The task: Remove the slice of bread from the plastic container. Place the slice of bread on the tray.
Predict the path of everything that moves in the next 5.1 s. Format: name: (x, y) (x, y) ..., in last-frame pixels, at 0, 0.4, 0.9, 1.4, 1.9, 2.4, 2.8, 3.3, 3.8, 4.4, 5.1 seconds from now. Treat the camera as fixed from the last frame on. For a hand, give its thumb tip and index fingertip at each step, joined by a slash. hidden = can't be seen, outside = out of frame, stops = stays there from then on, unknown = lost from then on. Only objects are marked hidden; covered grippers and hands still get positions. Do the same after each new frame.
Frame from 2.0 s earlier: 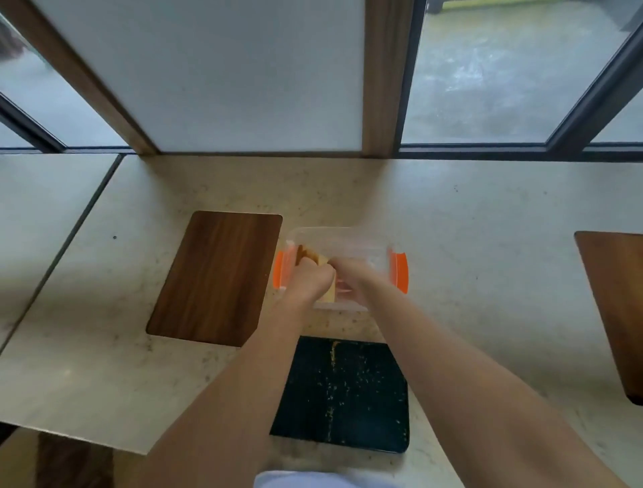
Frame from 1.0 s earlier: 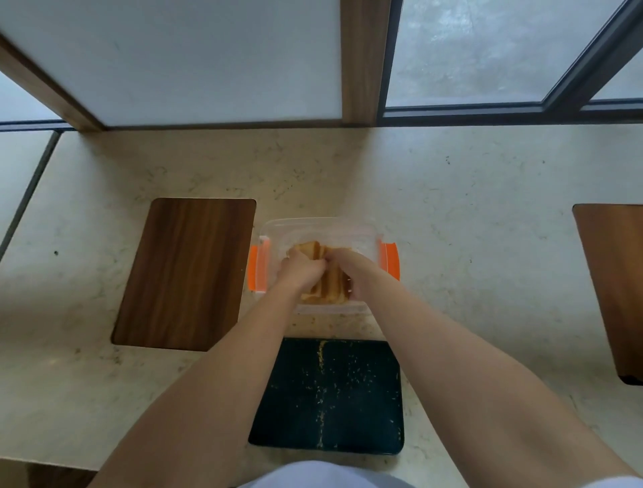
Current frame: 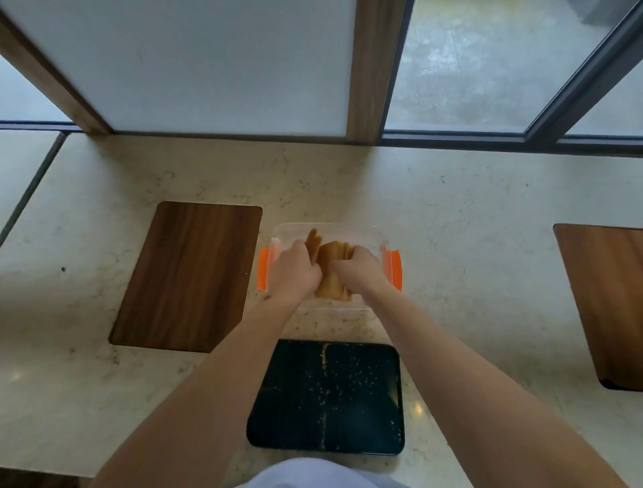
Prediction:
pale bread slice: (348, 258) (373, 284) (337, 422) (305, 425) (299, 418) (292, 411) (290, 412) (315, 411) (365, 388) stops
brown crust bread slice: (332, 271) (345, 283) (320, 420) (299, 415) (294, 408) (287, 401) (283, 399) (287, 407) stops
yellowish bread slice: (316, 252) (306, 280) (291, 414) (283, 410) (282, 403) (277, 395) (272, 397) (274, 398) (283, 394) (278, 389) (275, 400)
yellowish bread slice: (310, 248) (292, 267) (278, 401) (275, 402) (275, 394) (269, 388) (264, 391) (267, 390) (276, 385) (270, 383) (267, 385)
left hand: (313, 258)/(307, 252) (311, 272)/(305, 267) (294, 411)/(286, 387) (288, 409)/(283, 404) (291, 402)/(280, 390) (299, 400)/(274, 377) (289, 400)/(268, 376) (291, 404)/(276, 394) (291, 401)/(280, 389) (286, 400)/(275, 385) (277, 381)/(277, 392)
right hand: (334, 267)/(334, 266) (349, 283)/(350, 271) (316, 412)/(323, 404) (294, 408)/(305, 404) (286, 398)/(299, 394) (299, 399)/(303, 386) (289, 424)/(307, 404) (322, 408)/(328, 411) (358, 400)/(360, 395) (353, 397)/(353, 398) (337, 403)/(337, 408)

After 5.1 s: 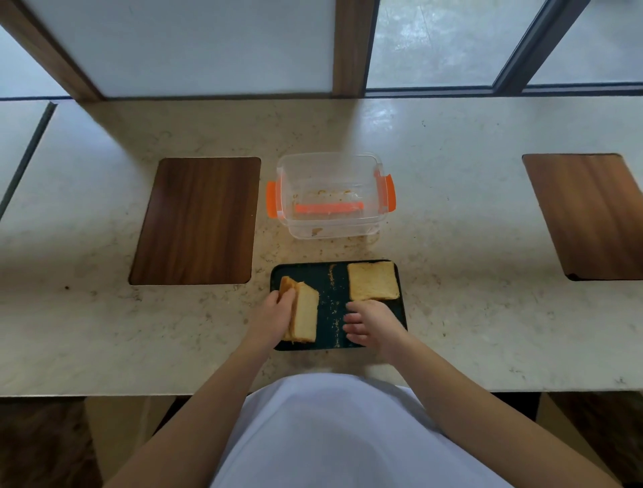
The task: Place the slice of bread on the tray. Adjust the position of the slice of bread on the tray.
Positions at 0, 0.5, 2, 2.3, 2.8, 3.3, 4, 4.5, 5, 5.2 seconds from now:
brown crust bread slice: (306, 313) (312, 312) (380, 322) (376, 321) (371, 317) (375, 317) (381, 318) stops
yellowish bread slice: (293, 305) (301, 310) (303, 316) (304, 316) (304, 316) (306, 315) (309, 316) (334, 314) (302, 286) (295, 286)
yellowish bread slice: (285, 293) (292, 301) (286, 302) (286, 302) (287, 301) (291, 300) (294, 308) (297, 315) (252, 315) (249, 322)
left hand: (294, 288)/(294, 300) (304, 295)/(300, 297) (302, 311)/(290, 297) (303, 311)/(289, 296) (302, 310)/(288, 296) (305, 306)/(297, 299) (299, 302)/(298, 301) (293, 312)/(290, 302) (245, 318)/(234, 305) (243, 324)/(233, 309)
right hand: (348, 304)/(348, 311) (301, 316)/(324, 302) (381, 339)/(382, 338) (384, 343)/(380, 344) (353, 327)/(355, 303) (349, 317)/(346, 288) (310, 313)/(329, 298) (339, 312)/(344, 302) (300, 295)/(305, 298) (293, 295)/(294, 301)

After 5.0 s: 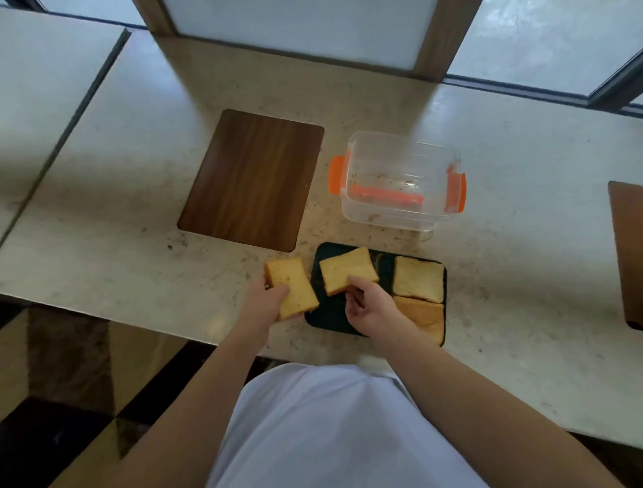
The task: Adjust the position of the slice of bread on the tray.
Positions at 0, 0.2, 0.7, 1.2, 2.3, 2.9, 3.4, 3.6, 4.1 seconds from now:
yellowish bread slice: (292, 287) (289, 293) (294, 301) (295, 304) (329, 285) (336, 299) (336, 305) (338, 307) (341, 309)
left hand: (287, 288)/(276, 273) (284, 293)/(275, 276) (289, 301)/(285, 288) (290, 302)/(288, 293) (324, 286)/(307, 262) (315, 306)/(309, 291) (315, 308)/(313, 302) (316, 308)/(314, 307) (325, 309)/(330, 284)
right hand: (344, 278)/(347, 282) (336, 276)/(336, 283) (337, 278)/(331, 278) (368, 280)/(371, 277) (347, 298)/(344, 301) (357, 294)/(359, 288) (359, 301)/(363, 294) (360, 303)/(364, 296) (359, 310)/(364, 294)

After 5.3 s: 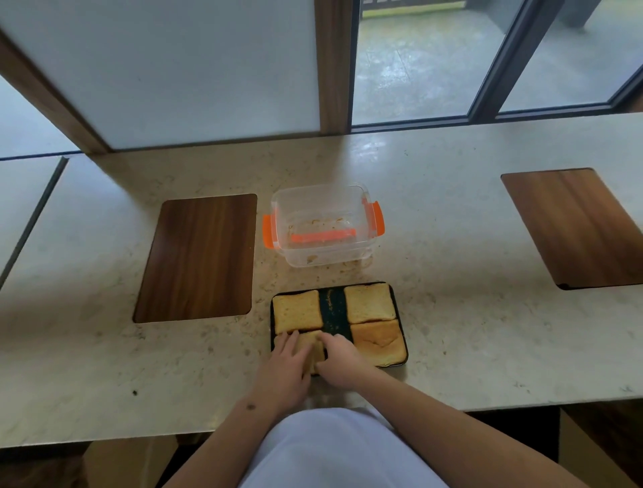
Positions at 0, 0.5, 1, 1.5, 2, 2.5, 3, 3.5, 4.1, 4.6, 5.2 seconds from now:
left hand: (308, 365)/(312, 336) (306, 362)/(306, 334) (288, 341)/(283, 323) (291, 327)/(281, 313) (287, 333)/(280, 319) (282, 349)/(278, 339) (286, 327)/(277, 314) (293, 328)/(283, 317) (294, 327)/(287, 323) (292, 326)/(286, 323) (352, 319)/(342, 306)
right hand: (319, 360)/(319, 329) (322, 355)/(322, 327) (317, 341)/(325, 316) (316, 334)/(324, 312) (322, 334)/(334, 319) (319, 353)/(326, 342) (320, 329)/(333, 311) (315, 328)/(324, 315) (317, 329)/(325, 315) (318, 328)/(326, 314) (385, 316)/(395, 303)

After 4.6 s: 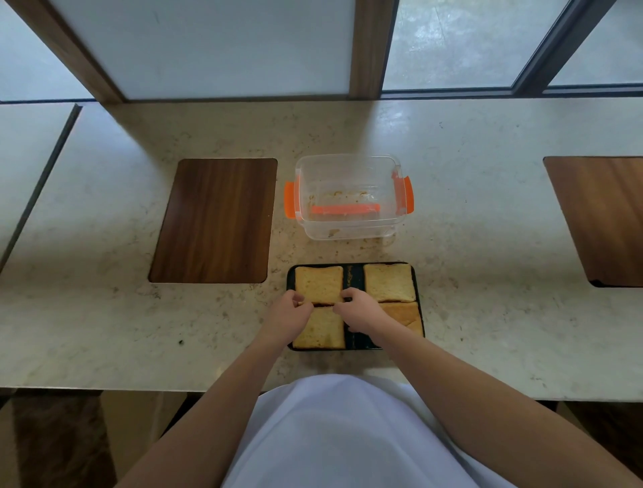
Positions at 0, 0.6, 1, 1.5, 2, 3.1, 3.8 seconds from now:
brown crust bread slice: (402, 318) (402, 318) (402, 318) (402, 318) (396, 324) (385, 326) (385, 326)
left hand: (309, 300)/(302, 296) (371, 299)/(360, 284) (376, 294)/(367, 287) (372, 298)/(365, 295) (375, 312)/(368, 307) (365, 295)/(355, 283) (375, 297)/(366, 290)
right hand: (334, 305)/(342, 290) (405, 298)/(415, 285) (402, 298)/(410, 290) (399, 296)/(405, 287) (407, 317)/(416, 307) (398, 302)/(407, 291) (398, 298)/(409, 288)

